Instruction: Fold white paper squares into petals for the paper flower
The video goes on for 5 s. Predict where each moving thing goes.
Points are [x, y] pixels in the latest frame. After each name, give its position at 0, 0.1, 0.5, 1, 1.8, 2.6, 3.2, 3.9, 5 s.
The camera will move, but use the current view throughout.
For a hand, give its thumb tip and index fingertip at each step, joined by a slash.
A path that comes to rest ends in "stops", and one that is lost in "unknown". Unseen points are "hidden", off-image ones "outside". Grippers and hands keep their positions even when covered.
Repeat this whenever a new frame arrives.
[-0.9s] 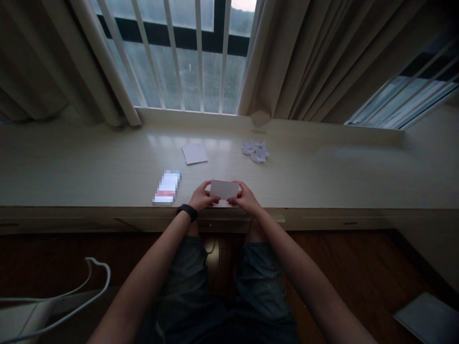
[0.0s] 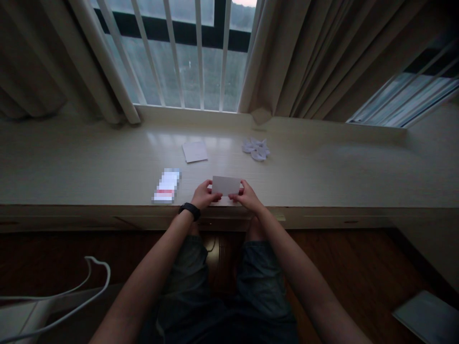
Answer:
left hand: [224, 195]/[216, 186] [223, 197]/[216, 187] [217, 200]/[212, 190] [221, 186]/[219, 187] [216, 187]/[213, 192] [217, 190]/[214, 193] [214, 186]/[214, 189] [216, 191]/[215, 191] [220, 188]/[215, 177]
right hand: [229, 197]/[234, 184] [229, 196]/[235, 184] [233, 197]/[238, 185] [233, 188]/[236, 184] [234, 189]/[236, 189] [233, 190]/[236, 190] [237, 191]/[235, 194] [233, 188]/[228, 188] [232, 182]/[234, 179]

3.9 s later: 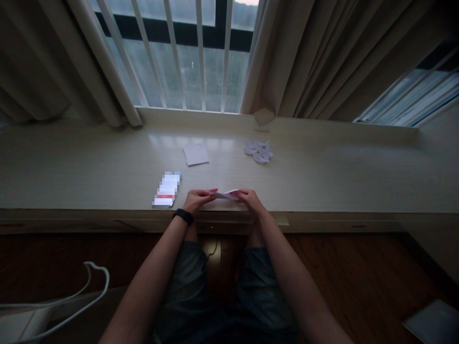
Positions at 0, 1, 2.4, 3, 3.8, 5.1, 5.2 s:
left hand: [217, 196]/[216, 196] [220, 193]/[216, 181] [220, 197]/[225, 191] [223, 200]/[228, 190] [222, 199]/[225, 195] [225, 205]/[229, 202] [225, 205]/[229, 201]
right hand: [234, 192]/[229, 192] [233, 186]/[235, 182] [234, 201]/[227, 195] stops

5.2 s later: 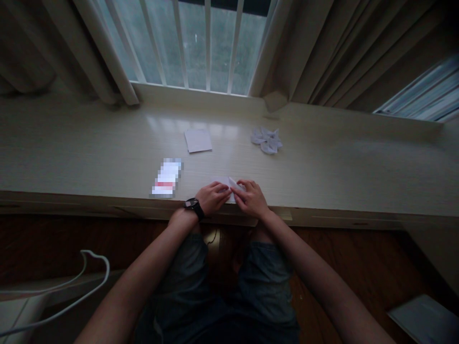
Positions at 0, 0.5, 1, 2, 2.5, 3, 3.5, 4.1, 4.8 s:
left hand: [229, 198]/[233, 194] [229, 198]/[234, 194] [228, 197]/[233, 194] [227, 197]/[233, 188] [227, 197]/[233, 189] [227, 196]/[234, 189] [227, 197]/[234, 190] [226, 187]/[233, 180] [230, 191]/[232, 178]

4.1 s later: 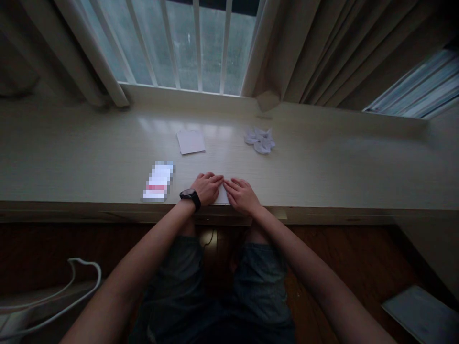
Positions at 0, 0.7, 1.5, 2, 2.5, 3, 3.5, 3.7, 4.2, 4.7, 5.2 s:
right hand: [228, 195]/[223, 184] [231, 197]/[226, 186] [230, 200]/[223, 191] [230, 201]/[223, 190] [230, 201]/[222, 190] [230, 201]/[222, 191] [230, 201]/[223, 191] [229, 195]/[224, 186] [229, 197]/[226, 191] [236, 205]/[234, 197] [239, 190]/[240, 189]

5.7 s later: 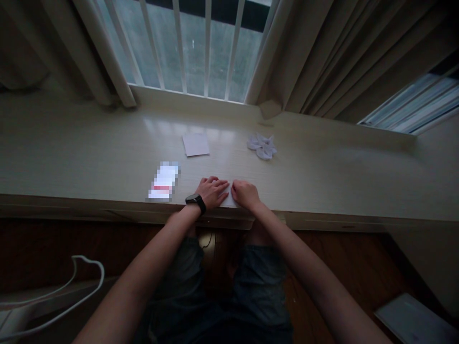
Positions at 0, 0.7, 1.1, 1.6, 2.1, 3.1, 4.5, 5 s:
white paper square: [229, 198] [232, 197] [232, 197] [230, 196] [231, 197] [225, 187] stops
left hand: [228, 194]/[231, 185] [228, 194]/[230, 185] [227, 195]/[228, 193] [227, 195]/[227, 193] [226, 195]/[227, 194] [227, 201]/[227, 195] [222, 209]/[225, 204] [220, 212]/[226, 205]
right hand: [234, 188]/[235, 188] [242, 192]/[241, 197] [233, 189]/[234, 192] [227, 183]/[228, 184] [246, 200]/[247, 203] [238, 195]/[230, 183] [233, 189]/[233, 190] [230, 187]/[229, 188]

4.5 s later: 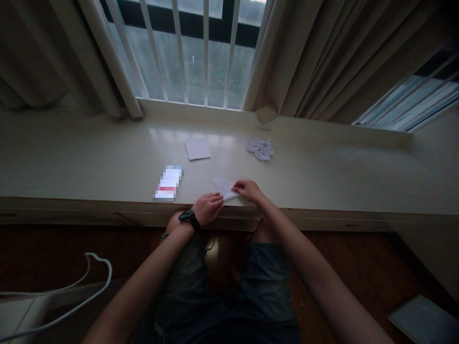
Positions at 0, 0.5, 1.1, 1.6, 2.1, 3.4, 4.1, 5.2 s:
left hand: [223, 206]/[227, 202] [222, 210]/[227, 203] [223, 207]/[229, 200] [217, 201]/[227, 195] [218, 205]/[229, 200] [222, 197]/[228, 193] stops
right hand: [233, 189]/[233, 190] [231, 187]/[230, 188] [230, 187]/[230, 188] [230, 187]/[229, 188] [230, 187]/[229, 188] [231, 207]/[226, 196] [231, 213]/[225, 204] [230, 210]/[224, 202]

